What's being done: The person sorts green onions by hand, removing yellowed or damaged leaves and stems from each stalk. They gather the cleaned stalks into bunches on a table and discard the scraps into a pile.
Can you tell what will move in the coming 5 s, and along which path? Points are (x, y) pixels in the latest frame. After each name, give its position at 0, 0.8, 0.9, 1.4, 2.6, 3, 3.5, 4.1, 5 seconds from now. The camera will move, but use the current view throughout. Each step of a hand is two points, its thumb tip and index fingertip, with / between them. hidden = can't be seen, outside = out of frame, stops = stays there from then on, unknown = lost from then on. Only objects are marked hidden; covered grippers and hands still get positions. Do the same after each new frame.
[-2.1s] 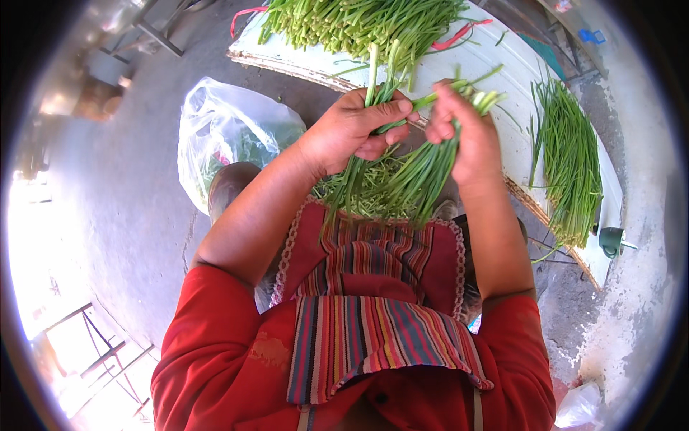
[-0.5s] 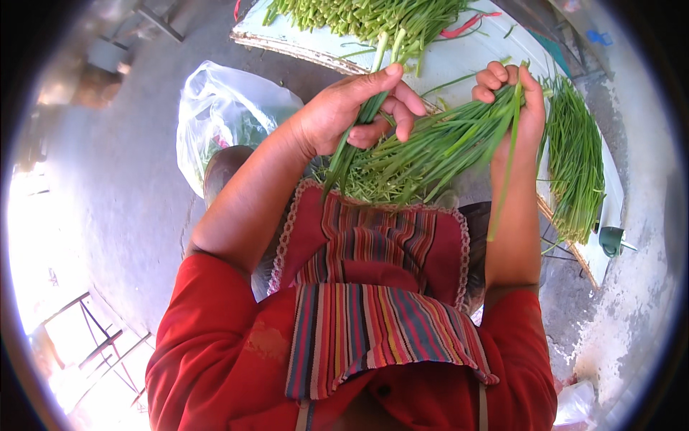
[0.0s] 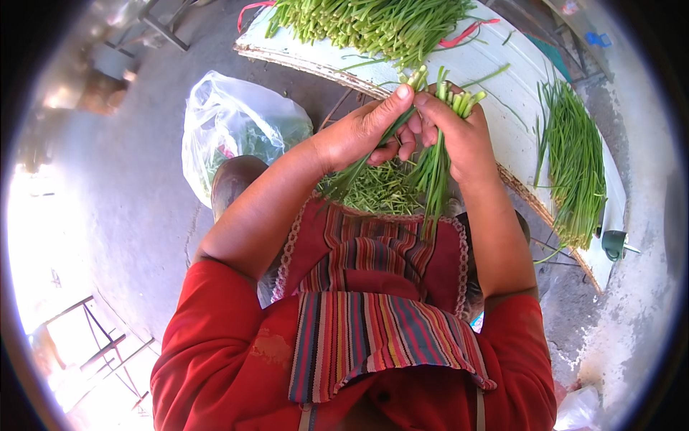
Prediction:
bunch of green onions: (439, 156) (452, 155) (451, 155) (445, 156) (445, 162) (443, 160) (459, 159) (436, 157) (602, 233)
few green onion stalks: (382, 138) (350, 119) (354, 122) (379, 144) (365, 116) (374, 137) (353, 127) (400, 120) hidden
left hand: (407, 83)/(421, 137) (362, 58)/(392, 81) (370, 61)/(399, 88) (405, 124)/(421, 144) (365, 54)/(415, 105) (401, 99)/(413, 133) (383, 96)/(407, 109) (407, 140)/(409, 147) (388, 267)/(389, 228)
right hand: (423, 95)/(424, 102) (494, 77)/(477, 80) (493, 77)/(478, 81) (420, 102)/(423, 103) (476, 90)/(463, 94) (454, 91)/(440, 90) (491, 80)/(483, 92) (439, 86)/(435, 100) unknown

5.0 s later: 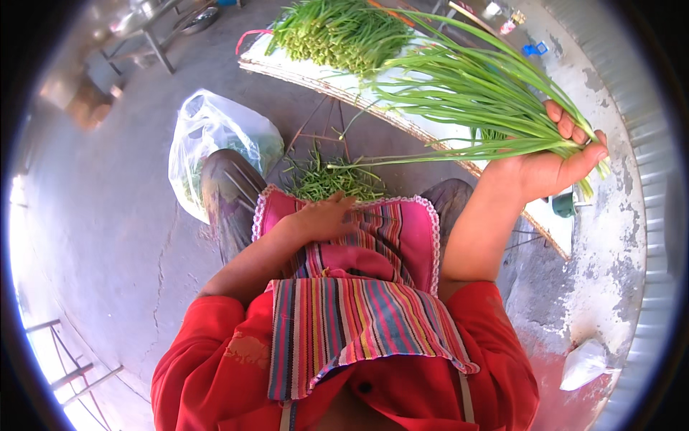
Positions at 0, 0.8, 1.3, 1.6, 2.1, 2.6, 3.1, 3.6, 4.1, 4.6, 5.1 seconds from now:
bunch of green onions: (490, 102) (315, 112) (298, 99) (328, 109) (338, 133) (336, 146) (337, 153) (341, 161) (349, 167) (352, 173) (360, 184)
left hand: (360, 228)/(357, 199) (330, 125)/(392, 100) (357, 152)/(356, 115) (362, 155)/(366, 153) (356, 179)/(353, 184) (337, 191)/(340, 181) (335, 199)/(338, 189) (330, 202)/(326, 202) (331, 207)/(332, 197) (331, 213)/(333, 192) (332, 218)/(325, 199)
right hand: (602, 154)/(589, 138) (399, 211)/(409, 181) (417, 164)/(380, 150) (391, 167)/(368, 154) (400, 144)/(403, 123) (397, 112)/(399, 109) (429, 125)/(424, 127) (416, 123)/(409, 123) (424, 118)/(405, 123) (420, 121)/(409, 124) (395, 118)/(384, 106)

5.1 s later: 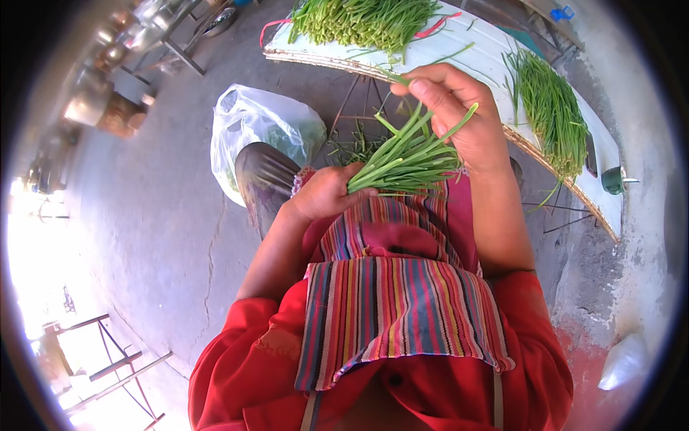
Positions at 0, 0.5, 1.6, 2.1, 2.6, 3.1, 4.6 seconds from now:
bunch of green onions: (401, 159) (389, 145) (365, 122) (366, 122) (377, 124) (356, 107) (330, 108)
left hand: (374, 196)/(367, 177) (364, 182)/(356, 163) (343, 157)/(338, 130) (343, 156)/(335, 130) (347, 156)/(345, 127) (357, 149)/(348, 131) (342, 150)/(350, 153)
right hand: (421, 85)/(408, 74) (475, 88)/(451, 68) (378, 128)/(386, 112) (376, 131)/(380, 119) (377, 175)/(372, 164) (406, 139)/(401, 122) (416, 154)/(417, 139)

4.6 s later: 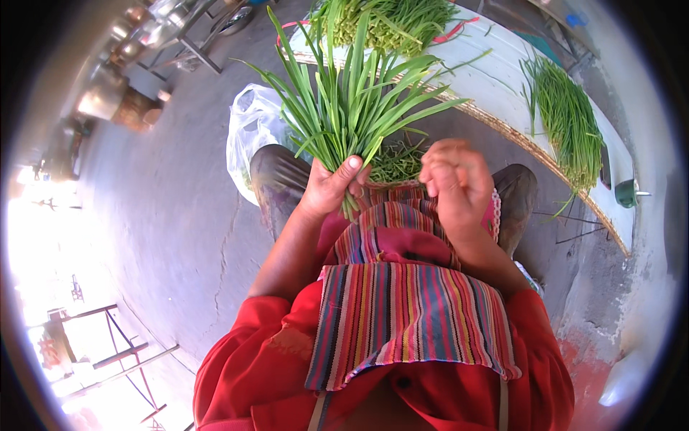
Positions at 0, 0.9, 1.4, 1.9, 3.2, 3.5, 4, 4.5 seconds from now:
bunch of green onions: (344, 113) (355, 126) (357, 128) (360, 128) (328, 106) (324, 115) (302, 107) (305, 102)
left hand: (357, 156)/(365, 158) (366, 171)/(363, 174) (367, 171)/(365, 170) (370, 172)/(373, 166) (324, 154)/(355, 145) (319, 157)/(350, 143) (304, 149)/(336, 134) (310, 144)/(343, 131)
right hand: (431, 162)/(432, 148) (426, 76)/(421, 76) (427, 81)/(418, 78) (410, 88)/(408, 98) (487, 195)/(489, 201) outside (641, 135)/(625, 124) (588, 302)/(529, 248)

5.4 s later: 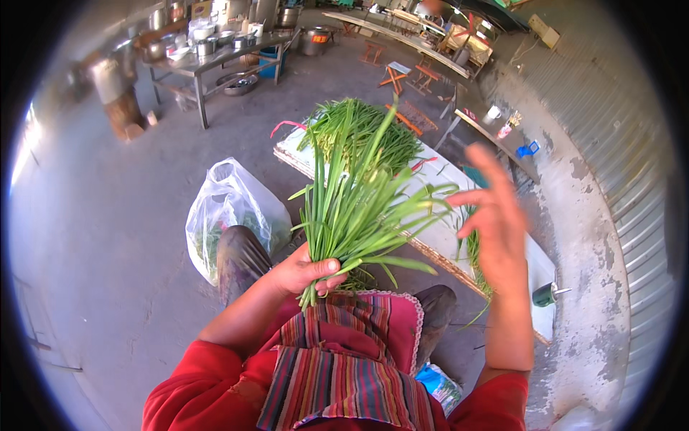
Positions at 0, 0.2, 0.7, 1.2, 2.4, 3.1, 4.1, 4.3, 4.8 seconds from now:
bunch of green onions: (347, 221) (341, 228) (326, 219) (335, 220) (376, 226) (370, 215) hidden hidden hidden
left hand: (335, 262)/(349, 262) (332, 264)/(325, 270) (322, 251)/(315, 254) (328, 251)/(323, 250) (364, 253)/(365, 247) (360, 231)/(352, 231) (454, 195)/(458, 177) (494, 259)/(514, 268) (498, 257)/(509, 242)
right hand: (499, 205)/(474, 191) (441, 224)/(443, 241) (423, 232)/(416, 231) (423, 231)/(421, 226) (450, 203)/(440, 199) (451, 212)/(454, 203) (542, 265)/(544, 261) (545, 281)/(545, 278) (535, 270)/(534, 268)

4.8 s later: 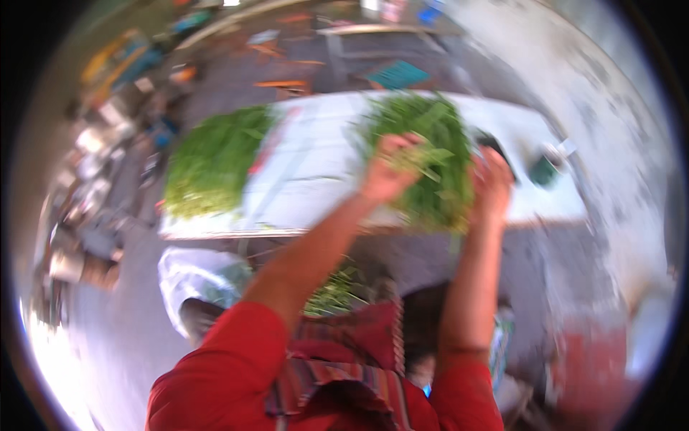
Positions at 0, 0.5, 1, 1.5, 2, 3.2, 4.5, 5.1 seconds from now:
bunch of green onions: (415, 154) (393, 140) (398, 137) (398, 193) (299, 126) (114, 272) (194, 282) (186, 316)
left hand: (422, 177)/(421, 151) (417, 162)/(409, 142) (392, 134)/(387, 122) (399, 210)/(403, 201) (246, 115)/(252, 105) (80, 322)/(79, 315) (201, 301)/(201, 264) (192, 333)/(204, 307)
right hand: (493, 160)/(493, 156) (478, 153)/(473, 145) (458, 143)/(450, 136) (414, 139)/(405, 134) (434, 141)/(430, 137) (296, 213)/(297, 206) (219, 318)/(207, 284) (198, 290)/(196, 280)

